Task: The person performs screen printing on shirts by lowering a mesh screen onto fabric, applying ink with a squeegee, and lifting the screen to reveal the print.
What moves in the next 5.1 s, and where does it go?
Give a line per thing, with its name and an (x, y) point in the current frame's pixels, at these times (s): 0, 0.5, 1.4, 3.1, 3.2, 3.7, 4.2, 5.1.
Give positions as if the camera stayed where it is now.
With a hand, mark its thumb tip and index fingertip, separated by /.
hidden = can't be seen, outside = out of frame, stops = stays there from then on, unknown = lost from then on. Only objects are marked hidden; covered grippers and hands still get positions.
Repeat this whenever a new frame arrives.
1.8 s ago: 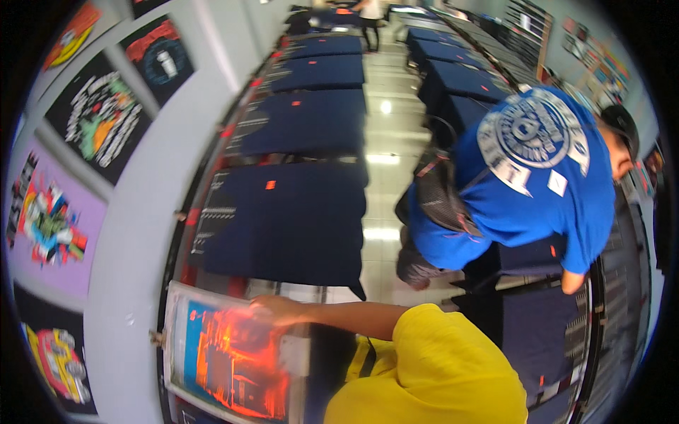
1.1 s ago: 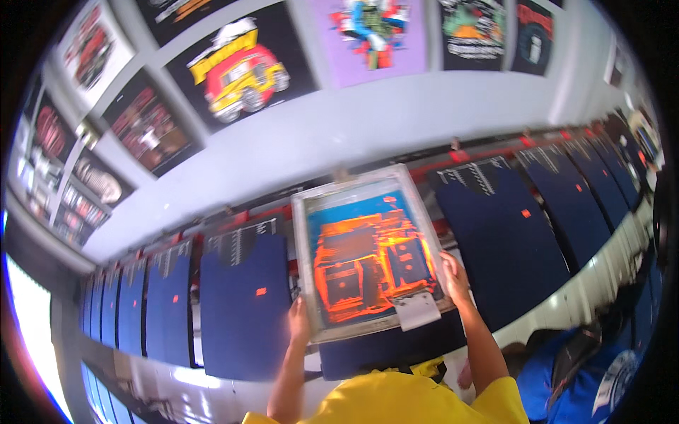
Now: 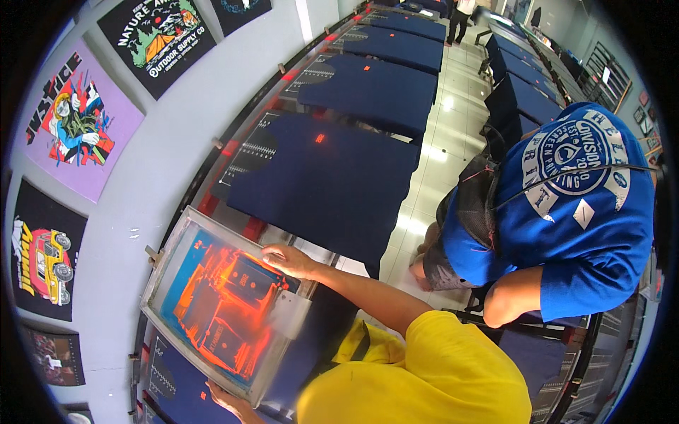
metal-framed printing screen with orange ink: (223, 307) (231, 311) (221, 342) (207, 354) stops
small gray squeegee: (287, 314) (296, 325) (278, 362) (260, 378) (261, 378) (256, 385) (247, 372) (228, 349)
left hand: (206, 382)/(215, 371) (206, 395)/(212, 378) (216, 418)/(216, 409) (206, 413)/(216, 410) (206, 412)/(217, 409) (229, 422)/(236, 414) (267, 389)/(279, 384) (267, 389)/(276, 393)
right hand: (264, 258)/(262, 253) (279, 250)/(266, 256) (254, 314)/(244, 311) (243, 334)/(239, 321) (243, 336)/(240, 322) (266, 386)/(248, 373) (257, 368)/(240, 367) (237, 351)/(229, 341)

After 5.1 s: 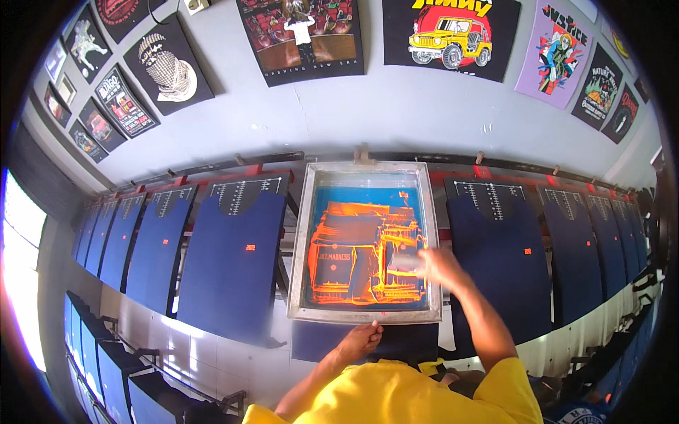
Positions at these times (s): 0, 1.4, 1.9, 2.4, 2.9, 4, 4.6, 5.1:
small gray squeegee: (408, 263) (402, 311) (405, 232) (402, 305) (402, 311) (404, 312) (404, 311) (415, 313)
left hand: (376, 321)/(380, 332) (389, 317)/(398, 303) (392, 235)/(396, 227) (390, 319)/(395, 305) (375, 319)/(380, 305) (283, 295)/(285, 287) (298, 275)/(298, 273) (294, 269)/(294, 273)
right hand: (416, 274)/(419, 260) (420, 313)/(413, 303) (420, 235)/(415, 229) (412, 315)/(409, 302) (402, 321)/(411, 304) (450, 304)/(452, 299) (443, 271)/(444, 267) (452, 279)/(451, 268)

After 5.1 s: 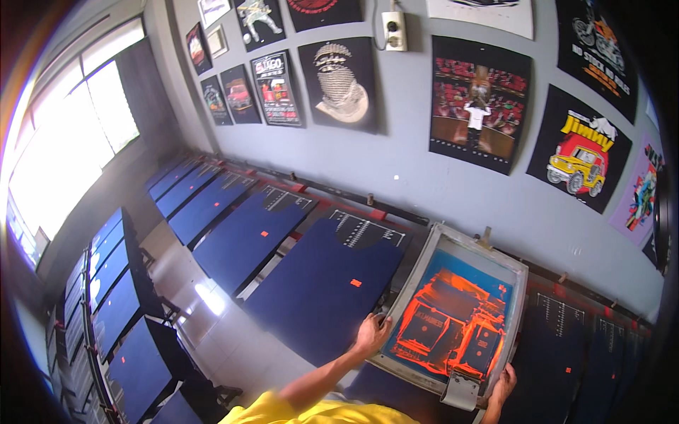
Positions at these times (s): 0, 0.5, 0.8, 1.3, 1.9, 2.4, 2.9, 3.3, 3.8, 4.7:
metal-framed printing screen with orange ink: (454, 316) (397, 299) (356, 285) (352, 271) (356, 271) (346, 268) stops
small gray squeegee: (462, 392) (394, 379) (348, 353) (345, 330) (345, 334) (330, 324) (342, 318) (370, 275) (363, 289) (361, 284)
left hand: (388, 318)/(383, 321) (317, 294)/(319, 296) (282, 273)/(283, 282) (284, 258)/(284, 267) (287, 267)/(289, 270) (279, 262)/(281, 264) (309, 321)/(316, 334) (311, 320)/(310, 328) (308, 319)/(308, 327) (345, 284)/(354, 278)
right hand: (501, 373)/(504, 364) (451, 366)/(456, 355) (404, 343)/(408, 333) (399, 322)/(402, 314) (396, 323)/(400, 316) (354, 320)/(366, 307) (344, 324)/(346, 310) (368, 286)/(372, 276) (361, 297)/(369, 290) (367, 295)/(366, 286)

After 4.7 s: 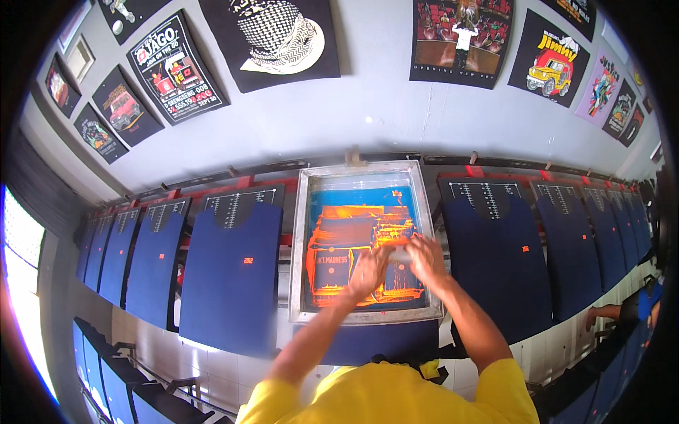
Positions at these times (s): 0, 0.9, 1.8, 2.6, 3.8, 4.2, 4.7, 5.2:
metal-framed printing screen with orange ink: (363, 242) (363, 242) (363, 242) (362, 243) (348, 246) stops
small gray squeegee: (398, 253) (397, 235) (397, 310) (394, 308) (404, 311) (406, 307) (404, 306) (396, 306)
left hand: (386, 264)/(393, 251) (385, 242)/(390, 233) (376, 321)/(380, 306) (298, 280)/(297, 273) (277, 288)/(278, 281) (279, 292)/(285, 292) (280, 288)/(286, 294) (285, 286)/(285, 291)
right hand: (414, 261)/(409, 253) (411, 241)/(408, 235) (399, 321)/(409, 304) (431, 270)/(430, 263) (457, 260)/(436, 251) (449, 253)/(433, 247) (445, 252)/(431, 246) (424, 262)/(422, 251)

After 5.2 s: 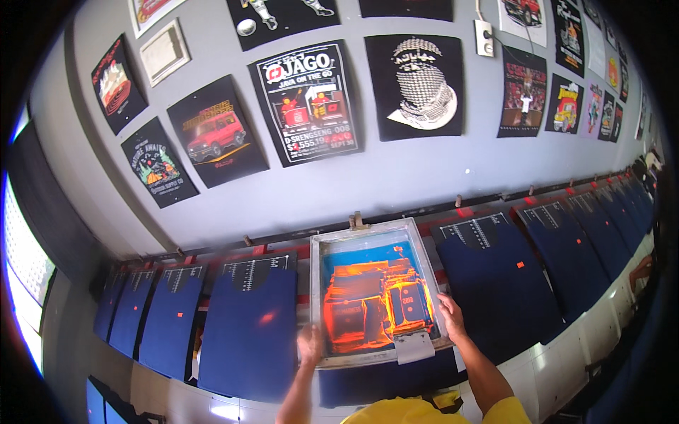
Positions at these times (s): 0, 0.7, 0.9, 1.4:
small gray squeegee: (414, 347) (410, 337) (410, 334) (400, 283)
left hand: (315, 326)/(315, 331) (386, 365)/(398, 370) (384, 359)/(395, 365) (382, 364)/(389, 370)
right hand: (439, 306)/(437, 297) (420, 348)/(412, 331) (420, 339)/(418, 328) (408, 291)/(409, 280)

